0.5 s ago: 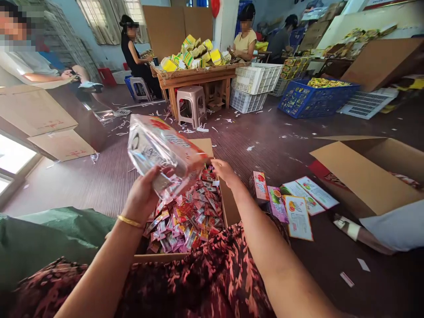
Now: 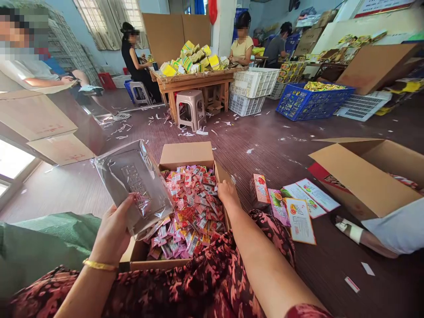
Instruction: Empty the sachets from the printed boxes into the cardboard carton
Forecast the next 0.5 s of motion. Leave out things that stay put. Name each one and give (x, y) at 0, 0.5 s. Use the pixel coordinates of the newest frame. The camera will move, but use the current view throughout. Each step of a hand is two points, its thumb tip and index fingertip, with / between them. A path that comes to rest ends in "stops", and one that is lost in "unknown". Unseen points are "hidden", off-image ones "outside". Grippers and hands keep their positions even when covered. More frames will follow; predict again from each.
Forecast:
pink printed box with clear wrap: (134, 187) (138, 199)
left hand: (137, 198)/(140, 195) (139, 209)/(140, 208)
right hand: (220, 186)/(217, 186) (208, 169)/(203, 171)

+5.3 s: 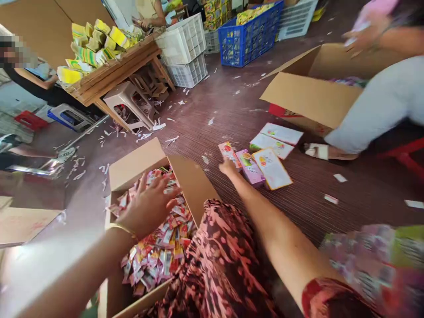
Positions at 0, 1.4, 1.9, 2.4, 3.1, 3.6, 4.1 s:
pink printed box with clear wrap: (229, 155) (225, 168) (184, 138) (142, 172) (152, 163) (134, 170) (122, 180)
pile of pink and red sachets: (158, 234) (156, 217) (152, 226) (145, 231) (142, 226) (118, 230) (110, 250)
left hand: (175, 199)/(180, 187) (158, 233)/(153, 216) (155, 259)/(154, 240) (190, 244)/(183, 223) (152, 195)/(147, 190) (133, 226)/(127, 218) (94, 272)/(100, 261)
right hand: (222, 165)/(223, 160) (224, 179)/(232, 169) (194, 143)/(193, 141) (151, 170)/(149, 169) (154, 162)/(151, 154) (140, 172)/(132, 172) (136, 190)/(136, 187)

